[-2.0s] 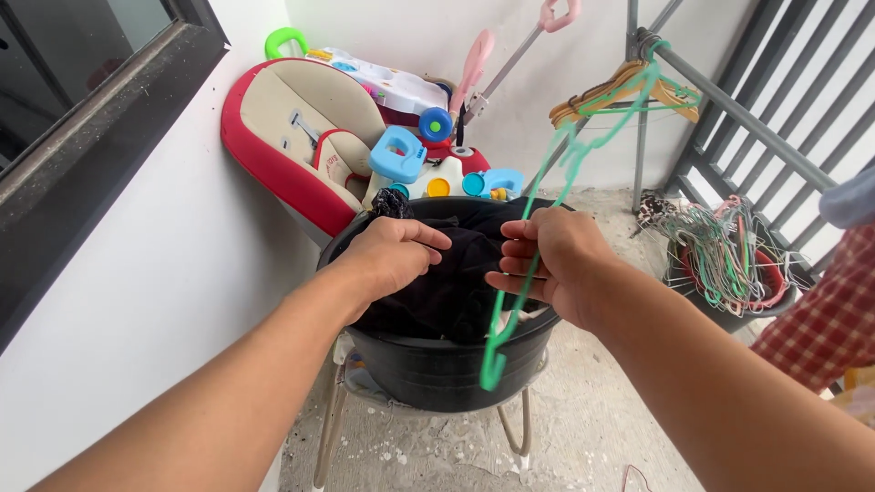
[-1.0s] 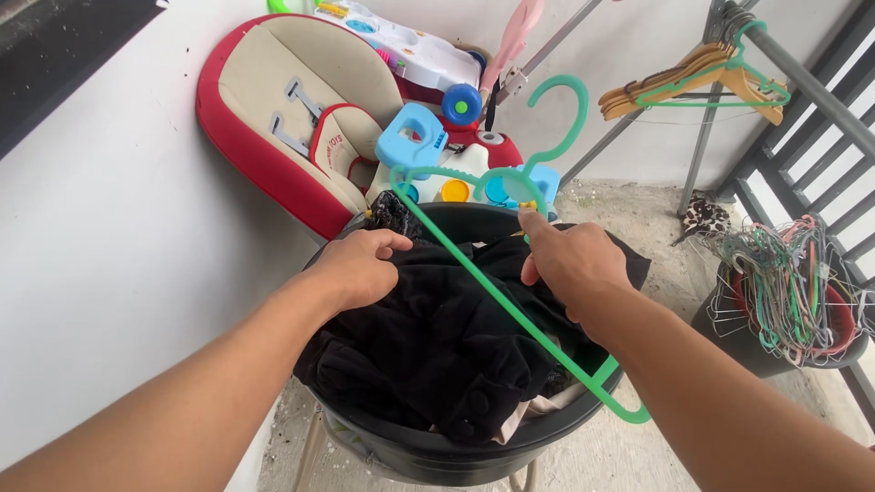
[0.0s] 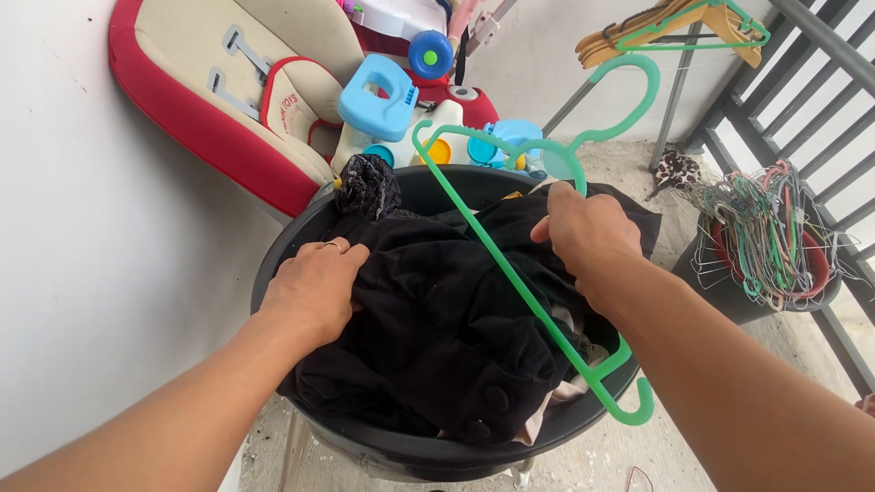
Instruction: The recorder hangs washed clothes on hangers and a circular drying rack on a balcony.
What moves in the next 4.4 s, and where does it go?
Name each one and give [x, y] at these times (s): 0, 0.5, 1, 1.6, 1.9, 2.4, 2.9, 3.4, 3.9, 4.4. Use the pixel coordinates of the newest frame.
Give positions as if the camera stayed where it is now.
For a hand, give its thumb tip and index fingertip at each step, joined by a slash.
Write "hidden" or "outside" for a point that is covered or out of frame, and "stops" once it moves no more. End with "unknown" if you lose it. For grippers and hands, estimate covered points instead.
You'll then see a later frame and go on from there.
green plastic hanger: [554, 232] [532, 195] [579, 107] [650, 69] [650, 145] [641, 102] [643, 12] [483, 141] [487, 138] [567, 78]
black buttoned trousers: [437, 321] [419, 284] [435, 229] [469, 211] [451, 267] [450, 282] [444, 275] [438, 290] [457, 250] [527, 299]
left hand: [345, 310]/[355, 263] [384, 151]/[355, 124] [475, 83]/outside [283, 90]/[228, 58] [369, 123]/[319, 112] [429, 129]/[440, 101] [398, 87]/[376, 128] [362, 84]/[348, 107] [240, 25]/[256, 14] [432, 9]/outside
right hand: [561, 203]/[543, 241] [491, 204]/[499, 214] [583, 196]/[597, 135] [645, 168]/[644, 118] [624, 175]/[616, 149] [700, 72]/[634, 49] [665, 14]/outside [533, 184]/[498, 190] [559, 179]/[533, 181] [592, 108]/[584, 140]

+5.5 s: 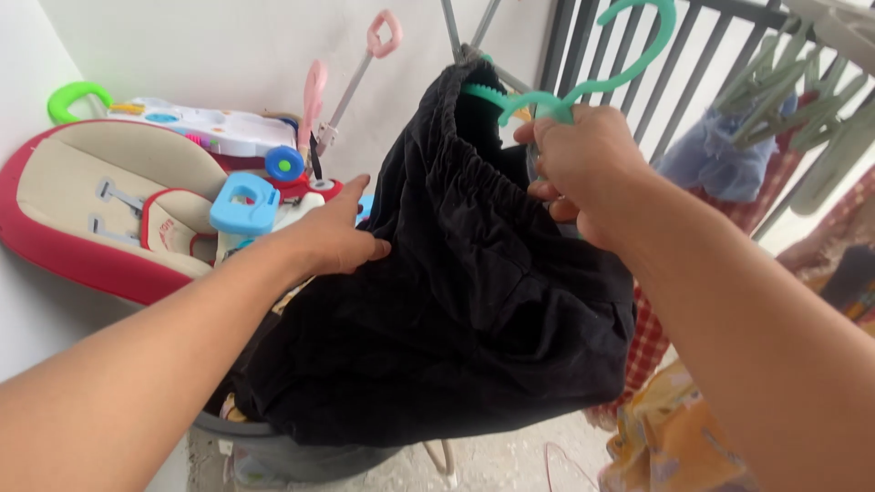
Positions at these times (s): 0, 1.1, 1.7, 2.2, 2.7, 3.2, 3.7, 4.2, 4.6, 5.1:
black buttoned trousers: [472, 287] [723, 443] outside outside outside outside outside outside outside outside
left hand: [386, 256]/[364, 181] [471, 376]/[454, 323] outside outside outside outside outside outside outside outside
right hand: [545, 122]/[522, 144] outside unknown

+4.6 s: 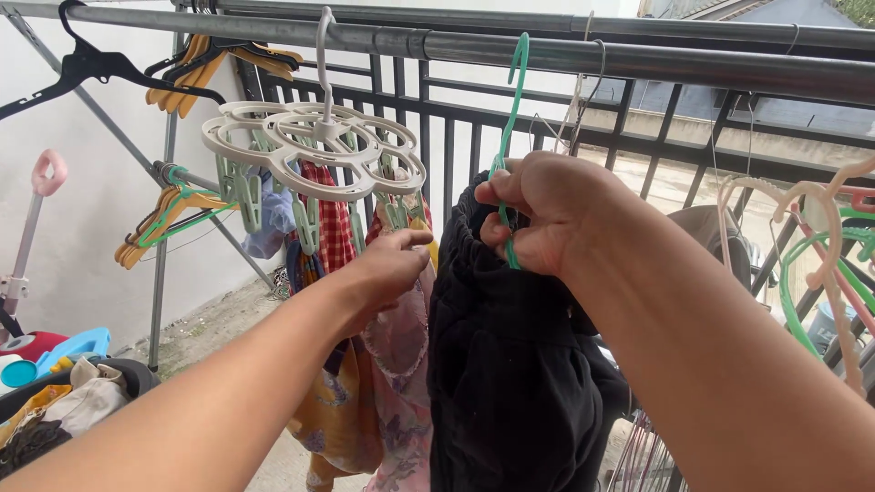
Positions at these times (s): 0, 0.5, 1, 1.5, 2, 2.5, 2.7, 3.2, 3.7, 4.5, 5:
green plastic hanger: [502, 171] [516, 164] [505, 144] [510, 175] [501, 180] stops
black buttoned trousers: [506, 355] [512, 336] [482, 330] [496, 342] [495, 355] [456, 353] [444, 361] [448, 378] [470, 377] [514, 434] [514, 434]
thin wire hanger: [581, 116] [581, 116] [581, 116] [581, 116] [581, 116] [581, 116] [581, 116] [581, 116] [581, 116] [567, 236] [589, 230]
plain black garment: [604, 390] [604, 390] [604, 390] [604, 390] [604, 390] [604, 390] [604, 390] [604, 390] [604, 390] outside outside
left hand: [425, 252]/[427, 244] [481, 175]/[494, 184] [463, 191]/[489, 175] [459, 231]/[476, 210] [477, 365]/[436, 221] [383, 274]/[355, 260] [377, 271]/[340, 258] [362, 297]/[330, 290] [388, 313]/[352, 276] [505, 300]/[508, 277] [545, 319]/[559, 285]
right hand: [500, 178]/[498, 170] [510, 168]/[513, 156] [504, 139]/[502, 131] [516, 174]/[510, 177] [494, 229]/[457, 251] [534, 298]/[541, 263] [545, 309]/[551, 270] [547, 325]/[550, 287] [512, 325]/[521, 274] [528, 297]/[544, 267] [581, 284]/[566, 276]

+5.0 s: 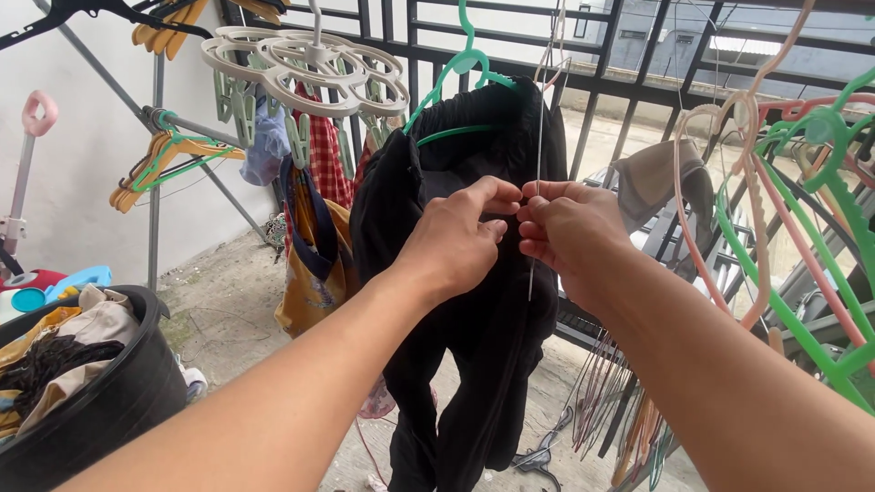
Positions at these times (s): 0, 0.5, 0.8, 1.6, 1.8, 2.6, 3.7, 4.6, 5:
green plastic hanger: [462, 79] [462, 79] [462, 79] [462, 79] [462, 79] [462, 79] [462, 79] [430, 73] [431, 71]
black buttoned trousers: [444, 280] [444, 280] [444, 280] [444, 273] [434, 250] [440, 227] [423, 233] [430, 238] [437, 235]
thin wire hanger: [540, 144] [623, 160] [677, 169] [666, 96] stops
plain black garment: [499, 376] [559, 371] [603, 392] [596, 284] stops
left hand: [498, 224]/[512, 195] [561, 252]/[613, 211] [595, 276]/[657, 234] [469, 208]/[485, 202] [421, 192]/[412, 174] [381, 163]/[363, 151] [358, 149]/[319, 163] [326, 163]/[308, 124] [346, 175]/[266, 154]
right hand: [535, 198]/[523, 194] [619, 234]/[602, 220] [670, 259]/[650, 239] [589, 224]/[576, 206] [559, 216]/[542, 193] [506, 206]/[517, 177] [511, 185]/[519, 165] [497, 168]/[534, 158] [507, 170]/[557, 156]

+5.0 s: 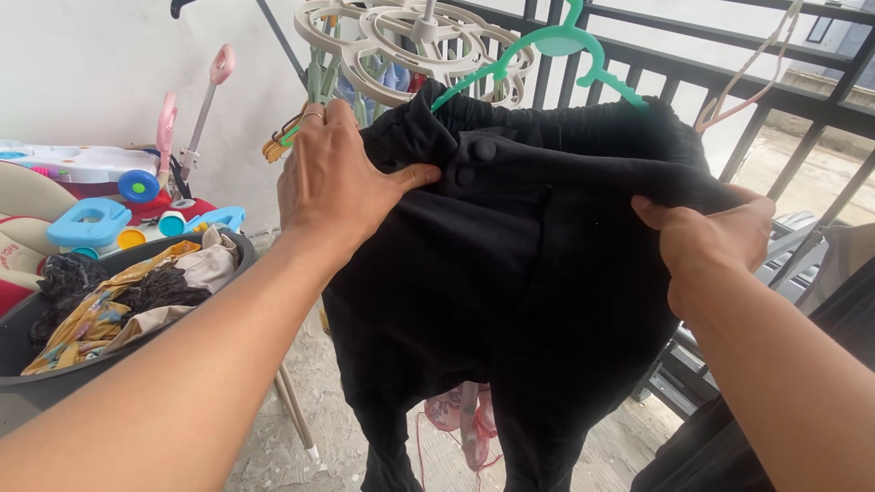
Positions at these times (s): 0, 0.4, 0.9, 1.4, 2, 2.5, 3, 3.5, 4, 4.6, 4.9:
green plastic hanger: [554, 61] [552, 73] [544, 63] [533, 65] [532, 73] [522, 67] [488, 117] stops
black buttoned trousers: [506, 280] [505, 271] [508, 278] [500, 280] [486, 280] [492, 272] [489, 278] [481, 270] [476, 296] [448, 296] [441, 285]
left hand: [427, 176]/[350, 138] [432, 201]/[397, 164] [405, 194]/[400, 174] [372, 163]/[334, 136] [383, 166]/[326, 158] [378, 173]/[324, 167] [362, 254]/[338, 235] [342, 238]/[353, 285] [354, 236]/[370, 278] [300, 437]/[326, 387] [296, 439]/[288, 399]
right hand: [636, 206]/[718, 201] [636, 196]/[680, 181] [647, 200]/[701, 190] [630, 194]/[651, 193] [637, 223]/[702, 173] [655, 220]/[699, 206] [631, 228]/[662, 226] [512, 313]/[603, 296] [377, 435]/[423, 392] [339, 377]/[353, 387] [293, 328]/[313, 343]

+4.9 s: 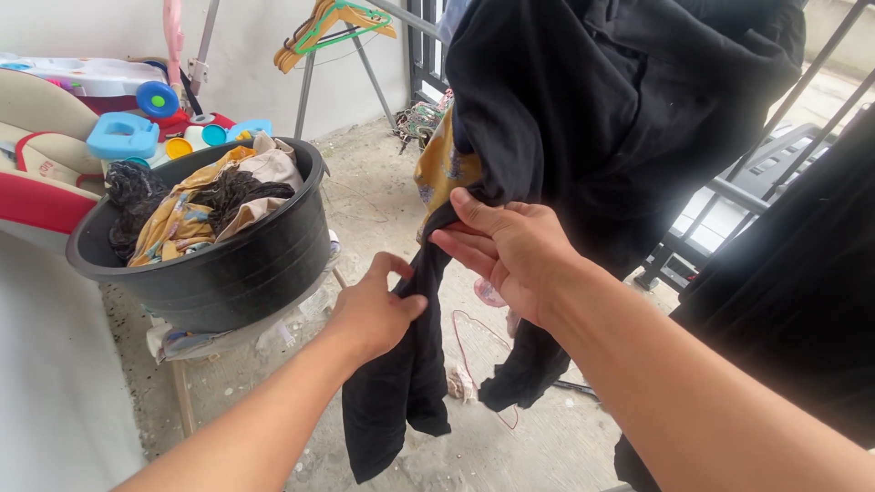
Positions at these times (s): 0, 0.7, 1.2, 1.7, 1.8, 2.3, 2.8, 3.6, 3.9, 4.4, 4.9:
black buttoned trousers: [581, 150] [578, 139] [554, 148] [549, 143] [551, 142] [575, 146] [563, 137] [565, 138] [562, 159] [581, 158] [572, 164]
left hand: [427, 308]/[404, 280] [363, 218]/[369, 223] [395, 247]/[424, 237] [353, 244]/[355, 224] [378, 247]/[359, 257] [441, 273]/[388, 252] [341, 222]/[356, 239] [402, 208]/[401, 197] [369, 188]/[379, 200] [372, 230]/[379, 222] [340, 271]/[338, 256]
right hand: [460, 189]/[463, 210] [471, 184]/[481, 202] [460, 243]/[535, 246] [465, 231]/[462, 231] [480, 215]/[477, 220] [502, 194]/[492, 194] [525, 189]/[504, 190] [490, 188]/[472, 193] [518, 193]/[513, 197] [493, 270]/[499, 228] [538, 292]/[535, 273]

